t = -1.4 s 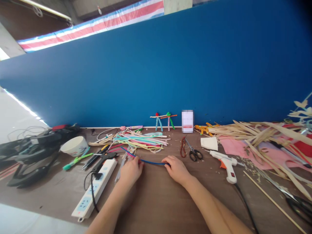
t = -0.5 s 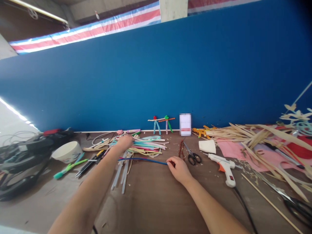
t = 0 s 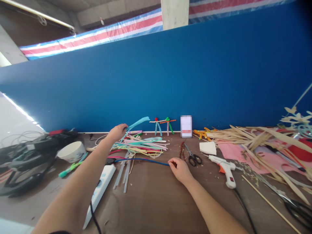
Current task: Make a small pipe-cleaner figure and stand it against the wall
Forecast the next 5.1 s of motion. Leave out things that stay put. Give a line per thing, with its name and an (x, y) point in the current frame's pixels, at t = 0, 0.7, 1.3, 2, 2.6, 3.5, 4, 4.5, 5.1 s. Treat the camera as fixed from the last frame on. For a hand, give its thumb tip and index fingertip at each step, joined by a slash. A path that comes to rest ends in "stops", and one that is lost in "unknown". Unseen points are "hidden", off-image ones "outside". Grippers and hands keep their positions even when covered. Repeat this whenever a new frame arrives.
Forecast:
light blue pipe cleaner: (131, 127) (126, 130) (167, 159) (167, 159) (173, 161) (171, 163) stops
light blue pipe cleaner: (132, 125) (127, 129) (166, 156) (169, 159) (172, 158) (178, 160) (180, 162) (181, 163) (178, 162)
left hand: (125, 130)/(128, 129) (126, 133)/(126, 133) (167, 145)/(171, 146) (169, 154)/(172, 153) (172, 155)/(172, 156) (174, 156)/(175, 159) (176, 158)/(175, 160) (177, 160)/(176, 159) (177, 159)/(175, 162)
right hand: (171, 163)/(168, 164) (171, 163)/(168, 165) (174, 157)/(171, 160) (169, 164)/(168, 163) (175, 157)/(174, 159) (177, 157)/(179, 162) (178, 160)/(180, 162) (178, 163)/(178, 161) (178, 162)/(177, 161)

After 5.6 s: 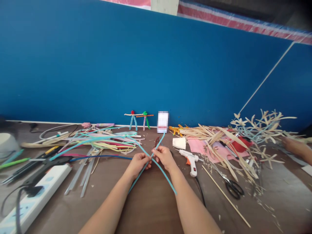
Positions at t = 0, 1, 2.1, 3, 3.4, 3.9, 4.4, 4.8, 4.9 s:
light blue pipe cleaner: (149, 161) (149, 165) (144, 165) (144, 161) (148, 163) (154, 155) stops
light blue pipe cleaner: (154, 161) (153, 166) (152, 161) (149, 160) (152, 159) (161, 153) (160, 154) stops
bunch of multicolored pipe cleaners: (105, 141) (105, 141) (105, 141) (105, 141) (105, 141) (107, 141) (91, 124) (94, 126) (95, 129)
left hand: (154, 156)/(150, 161) (152, 161)/(150, 163) (151, 157)/(149, 161) (146, 158)/(147, 158) (126, 143)/(128, 148) (114, 153)/(127, 137) (98, 125)/(101, 122) (104, 128)/(103, 122) (104, 131)/(104, 125)
right hand: (152, 150)/(153, 152) (171, 140)/(170, 141) (147, 157)/(148, 157) (147, 160)/(148, 163) (150, 158)/(154, 159) (158, 150)/(161, 152) (157, 151)/(160, 152) stops

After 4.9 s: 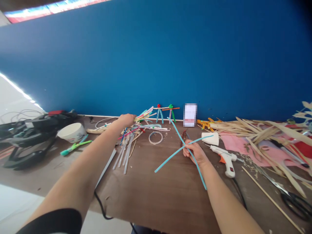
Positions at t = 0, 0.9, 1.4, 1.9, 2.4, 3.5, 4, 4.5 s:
light blue pipe cleaner: (181, 148) (182, 149) (181, 149) (180, 150) (183, 142) (180, 158) (180, 153) (178, 155)
light blue pipe cleaner: (188, 149) (188, 150) (188, 149) (186, 149) (193, 141) (186, 158) (183, 153) (182, 155)
left hand: (136, 123)/(135, 118) (145, 139)/(144, 136) (140, 139)/(139, 137) (149, 146)/(148, 144) (172, 150)/(172, 153) (183, 158)/(183, 158) (184, 155)/(181, 155) (183, 155)/(180, 155)
right hand: (184, 146)/(188, 147) (185, 147)/(188, 148) (185, 146)/(188, 148) (184, 146)/(187, 148) (190, 138)/(193, 139) (182, 156)/(183, 158) stops

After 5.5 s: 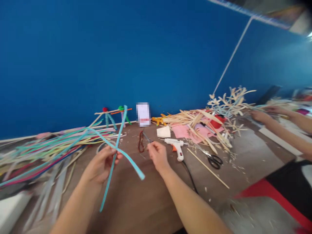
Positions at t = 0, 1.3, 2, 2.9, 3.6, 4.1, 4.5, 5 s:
light blue pipe cleaner: (115, 155) (127, 168) (128, 171) (129, 170) (128, 170) (128, 169) (129, 169) (134, 163)
light blue pipe cleaner: (117, 149) (133, 164) (137, 167) (137, 167) (137, 168) (137, 168) (138, 165) (142, 161)
left hand: (119, 152)/(116, 151) (131, 164)/(129, 164) (134, 164)/(131, 164) (134, 165)/(133, 165) (133, 165)/(130, 165) (132, 164)/(130, 164) (133, 163)/(132, 163) (138, 158)/(136, 157)
right hand: (148, 144)/(147, 151) (142, 156)/(141, 155) (137, 162)/(136, 161) (135, 162)/(136, 162) (132, 164)/(134, 164) (133, 164)/(134, 164) (135, 158)/(136, 159) (139, 154)/(137, 153)

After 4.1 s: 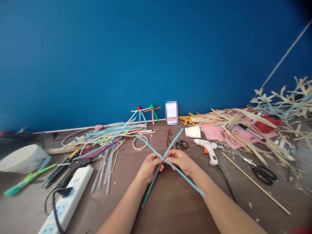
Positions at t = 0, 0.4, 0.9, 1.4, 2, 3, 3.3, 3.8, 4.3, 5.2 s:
light blue pipe cleaner: (161, 163) (162, 163) (166, 158) (166, 160) (166, 160) (165, 160) (165, 159) (163, 158) (164, 159) (166, 159)
light blue pipe cleaner: (169, 163) (169, 161) (173, 158) (175, 159) (175, 158) (173, 159) (175, 160) (172, 159) stops
left hand: (164, 159)/(162, 159) (165, 158)/(163, 158) (170, 154)/(168, 153) (170, 155)/(169, 154) (170, 155)/(168, 154) (168, 155)/(167, 154) (168, 155)/(166, 154) (167, 154)/(166, 153) (168, 154)/(166, 155) (170, 155)/(168, 156)
right hand: (165, 159)/(166, 159) (167, 154)/(167, 155) (170, 150)/(168, 149) (169, 150)/(168, 151) (168, 152)/(168, 151) (170, 150)/(169, 148) (168, 151)/(168, 148) (166, 152)/(167, 153) (167, 154)/(170, 157) (168, 153)/(170, 157)

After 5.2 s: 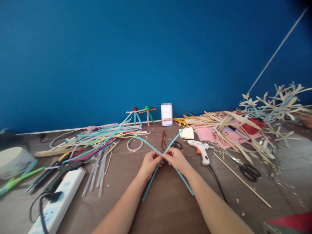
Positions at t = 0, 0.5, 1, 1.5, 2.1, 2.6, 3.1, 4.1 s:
light blue pipe cleaner: (160, 160) (158, 160) (140, 155) (136, 157) stops
light blue pipe cleaner: (166, 159) (165, 159) (146, 159) stops
light blue pipe cleaner: hidden hidden hidden hidden (84, 127) (77, 132) (99, 146) (152, 178)
small black-handled scissors: (175, 144) (175, 144) (175, 144) (175, 144) (175, 144) (175, 144) (175, 144) (182, 145)
left hand: (164, 155)/(163, 157) (163, 156)/(162, 157) (141, 154)/(140, 155) (116, 134)/(115, 131) (99, 119)/(99, 120) (96, 127)/(96, 128) unknown
right hand: (162, 154)/(165, 157) (162, 153)/(164, 157) (168, 147)/(167, 151) (173, 143)/(171, 148) (173, 143)/(171, 148) (173, 144)/(171, 148) (176, 142)/(174, 146) (180, 150)/(179, 151)

